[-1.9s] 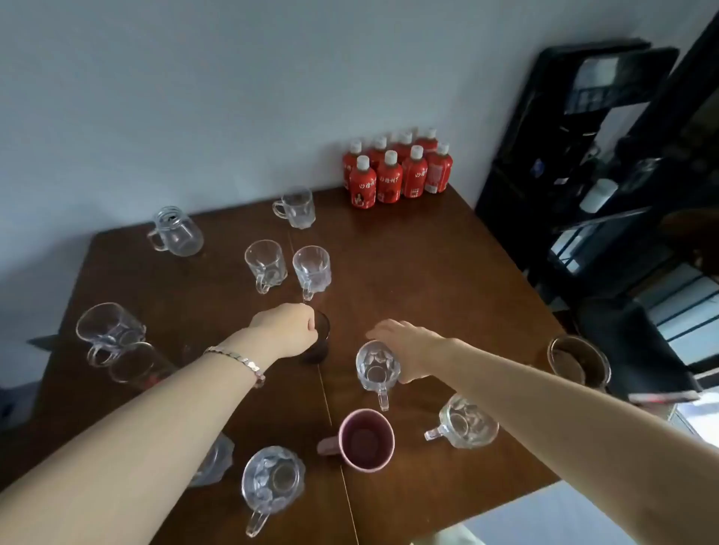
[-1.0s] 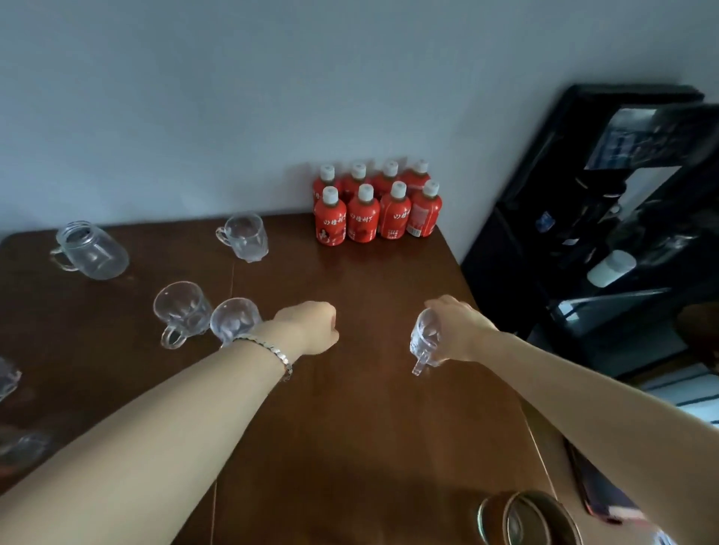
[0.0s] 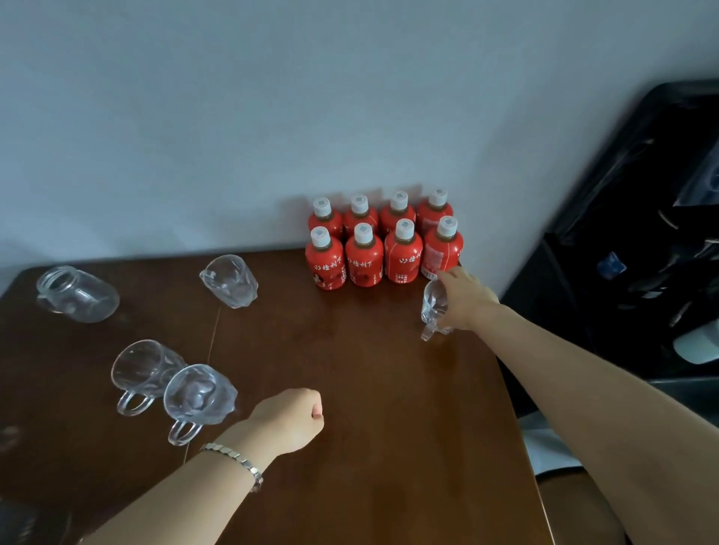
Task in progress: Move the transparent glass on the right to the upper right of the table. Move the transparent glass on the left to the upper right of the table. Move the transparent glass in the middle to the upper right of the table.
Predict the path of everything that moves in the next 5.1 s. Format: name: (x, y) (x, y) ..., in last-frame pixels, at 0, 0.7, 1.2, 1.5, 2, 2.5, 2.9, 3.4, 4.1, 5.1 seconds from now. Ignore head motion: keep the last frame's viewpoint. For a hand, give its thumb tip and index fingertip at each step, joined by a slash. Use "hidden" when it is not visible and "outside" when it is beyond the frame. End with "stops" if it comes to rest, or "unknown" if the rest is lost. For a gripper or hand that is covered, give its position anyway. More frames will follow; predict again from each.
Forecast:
clear faceted glass mug: (200, 397) (201, 394) (245, 386) (349, 331) (388, 302) stops
clear faceted glass mug: (147, 372) (147, 372) (147, 372) (147, 372) (147, 372) (147, 372) (147, 372) (146, 365) (308, 307) (317, 308)
left hand: (319, 407)/(319, 414) (195, 426)/(186, 369) (249, 408)/(236, 352) (358, 349)/(346, 303) (406, 309)/(383, 273) (297, 373)/(291, 372) (69, 447)/(59, 474) (67, 407)/(75, 414) (175, 377)/(180, 381) (167, 376)/(172, 379)
right hand: (433, 327)/(437, 276) (331, 420)/(337, 404) (424, 437)/(426, 421) (463, 402)/(459, 393) (466, 391)/(457, 384) (406, 421)/(401, 412) (211, 430)/(221, 419) (118, 387)/(160, 334) (285, 322)/(314, 283) (304, 383)/(310, 400)

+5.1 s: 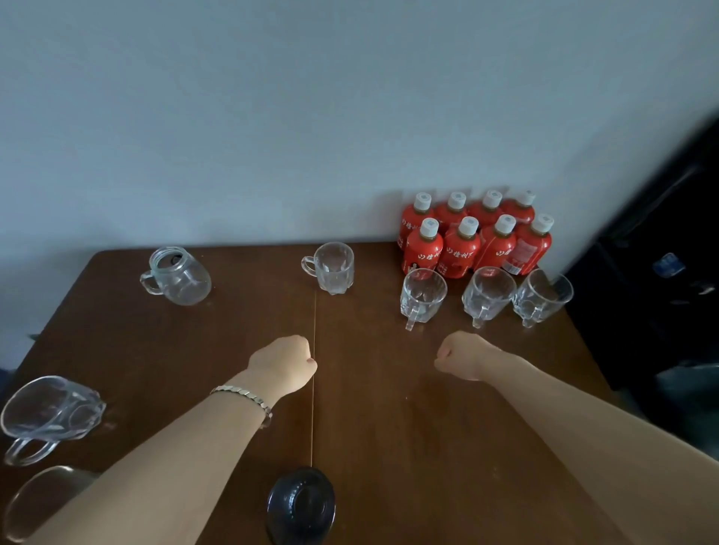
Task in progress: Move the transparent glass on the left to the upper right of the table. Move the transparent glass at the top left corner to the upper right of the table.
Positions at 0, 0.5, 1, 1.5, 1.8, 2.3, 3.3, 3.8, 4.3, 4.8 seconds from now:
clear glass mug: (333, 267) (338, 262) (364, 304) (372, 301) stops
glass jar with handle: (179, 276) (179, 276) (179, 276) (179, 276) (179, 276) (179, 276) (184, 285) (293, 302) stops
left hand: (309, 352)/(305, 356) (356, 281)/(329, 235) (387, 306)/(354, 277) (371, 318)/(345, 279) (276, 371)/(265, 383) (127, 340)/(126, 349) (109, 306)/(105, 316) (161, 322)/(162, 333) (141, 336)/(144, 346) (35, 382)/(28, 351)
right hand: (437, 361)/(448, 375) (431, 337)/(430, 337) (447, 348)/(445, 348) (454, 363)/(450, 359) (413, 381)/(410, 373) (262, 350)/(269, 342) (152, 289)/(182, 255) (260, 303)/(299, 274) (261, 308)/(308, 265) (244, 406)/(261, 392)

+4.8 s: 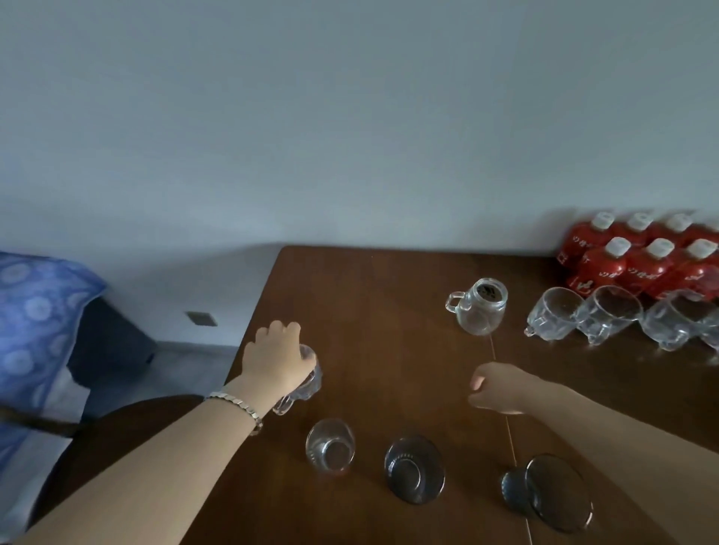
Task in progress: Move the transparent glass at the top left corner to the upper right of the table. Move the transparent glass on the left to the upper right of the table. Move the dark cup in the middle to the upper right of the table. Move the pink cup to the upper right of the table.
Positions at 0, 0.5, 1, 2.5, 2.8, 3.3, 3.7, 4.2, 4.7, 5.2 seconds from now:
clear faceted glass mug: (300, 375) (313, 368) (484, 364) (495, 369) stops
dark ribbed glass tumbler: (547, 492) (547, 492) (547, 492) (565, 471) (589, 376) (569, 365) stops
pink ceramic mug: hidden hidden hidden outside outside outside outside outside outside (716, 392)
left hand: (313, 347)/(297, 322) (334, 381)/(304, 343) (509, 388)/(488, 336) (502, 433)/(481, 413) (496, 416)/(479, 400) (492, 415)/(476, 402) (514, 447)/(498, 431) (544, 541)/(529, 518) (562, 538)/(545, 516) (618, 451)/(597, 442)
right hand: (468, 393)/(471, 383) (533, 416)/(532, 410) (686, 441)/(680, 440) (575, 510)/(571, 438) (585, 393)/(607, 350) (561, 372)/(595, 338) (641, 492)/(639, 478) outside outside (692, 402)/(697, 357)

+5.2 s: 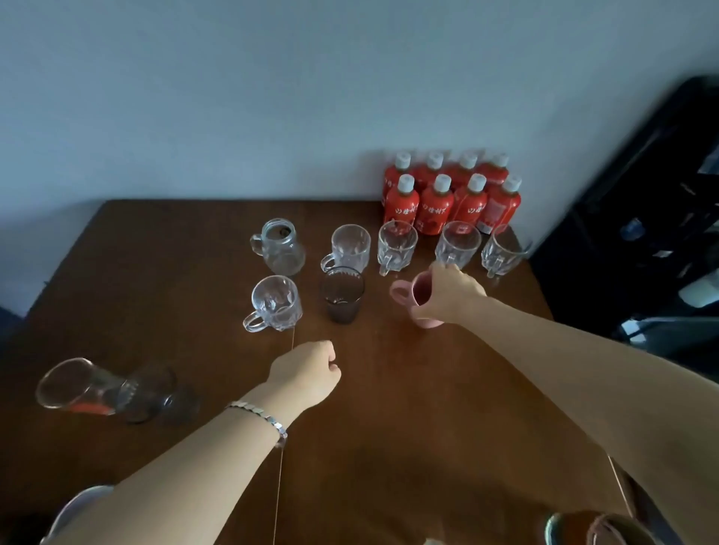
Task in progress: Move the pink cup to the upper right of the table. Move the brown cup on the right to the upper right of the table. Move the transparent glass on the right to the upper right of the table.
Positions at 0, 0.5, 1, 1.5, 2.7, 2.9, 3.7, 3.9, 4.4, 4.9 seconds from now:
pink ceramic mug: (424, 300) (401, 292) stops
brown cup with orange sleeve: (595, 530) (595, 530) (595, 530) (593, 516) (473, 290) stops
clear faceted glass mug: outside outside outside outside outside outside outside (535, 463) (566, 310) (536, 294)
left hand: (333, 356)/(331, 352) (334, 354)/(329, 348) (451, 399)/(449, 389) (480, 414)/(474, 406) (377, 376)/(372, 371) (382, 393)/(377, 384) outside/(482, 509) (561, 498)/(538, 428) (592, 330)/(566, 279) (559, 312)/(535, 273)
right hand: (412, 311)/(433, 274) (385, 301)/(411, 262) (565, 481)/(587, 442) outside/(600, 463) (465, 313)/(499, 256) (506, 366)/(519, 340) (615, 512)/(608, 501) (625, 460)/(612, 452) (626, 351)/(614, 350) (608, 344)/(596, 341)

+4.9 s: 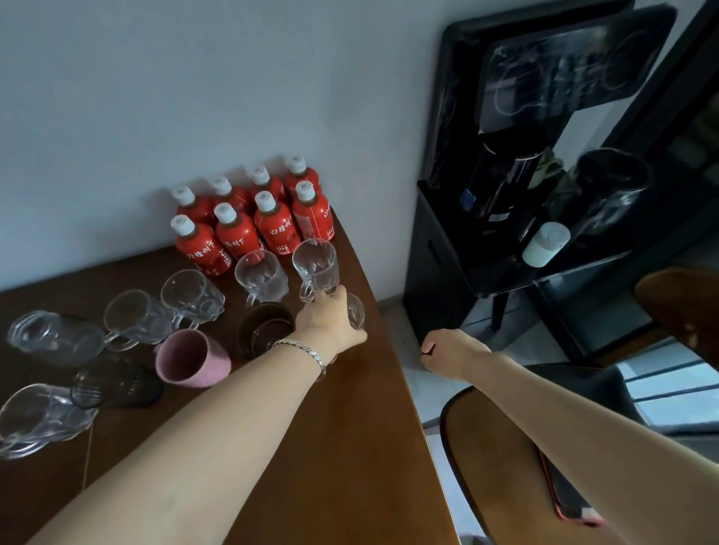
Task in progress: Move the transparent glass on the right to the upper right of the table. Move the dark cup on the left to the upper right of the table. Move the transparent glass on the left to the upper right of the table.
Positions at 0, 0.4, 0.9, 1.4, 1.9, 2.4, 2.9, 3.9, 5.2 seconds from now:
dark ribbed glass tumbler: outside outside outside outside outside (206, 486) (354, 385) (365, 395) (365, 395)
left hand: (362, 333)/(340, 290) (340, 356)/(331, 329) outside outside outside outside/(46, 544) (185, 471)/(194, 462) outside outside
right hand: (422, 352)/(422, 346) (411, 369)/(412, 358) (186, 520)/(200, 493) outside outside outside/(176, 450) (328, 419)/(347, 353) outside/(109, 527) outside

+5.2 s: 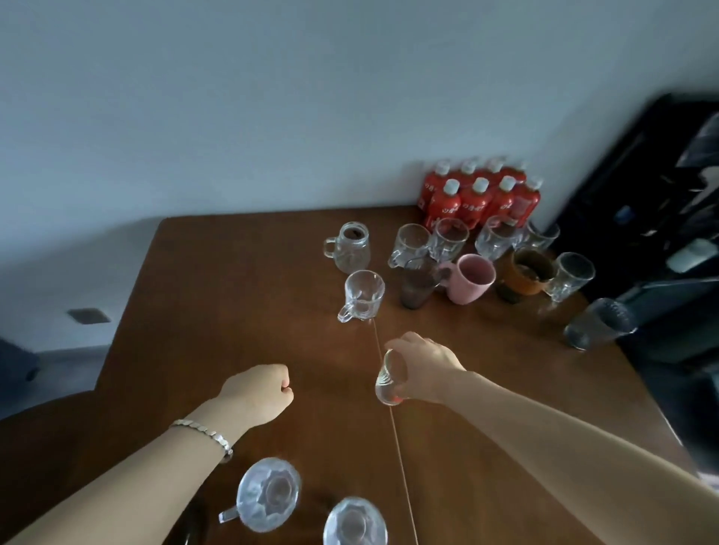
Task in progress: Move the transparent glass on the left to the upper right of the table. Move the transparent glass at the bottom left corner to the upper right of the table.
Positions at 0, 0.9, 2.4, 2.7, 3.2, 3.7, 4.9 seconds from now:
clear tumbler with red print: (393, 378) (533, 322) (541, 320) stops
clear faceted glass mug: (355, 525) (355, 525) (456, 372) (484, 336) (497, 325) stops
clear faceted glass mug: (267, 493) (267, 493) (267, 493) (267, 493) (267, 493) (267, 493) (448, 334)
left hand: (290, 380)/(288, 380) (438, 364)/(428, 369) (482, 392)/(455, 337) (504, 351)/(486, 304) (508, 340)/(493, 295) (369, 428)/(350, 416) (463, 351)/(434, 307)
right hand: (390, 390)/(382, 343) (545, 322)/(533, 293) (583, 404)/(579, 399) (604, 375)/(601, 372) (602, 372)/(597, 369) (500, 397)/(494, 387) (548, 386)/(543, 381)

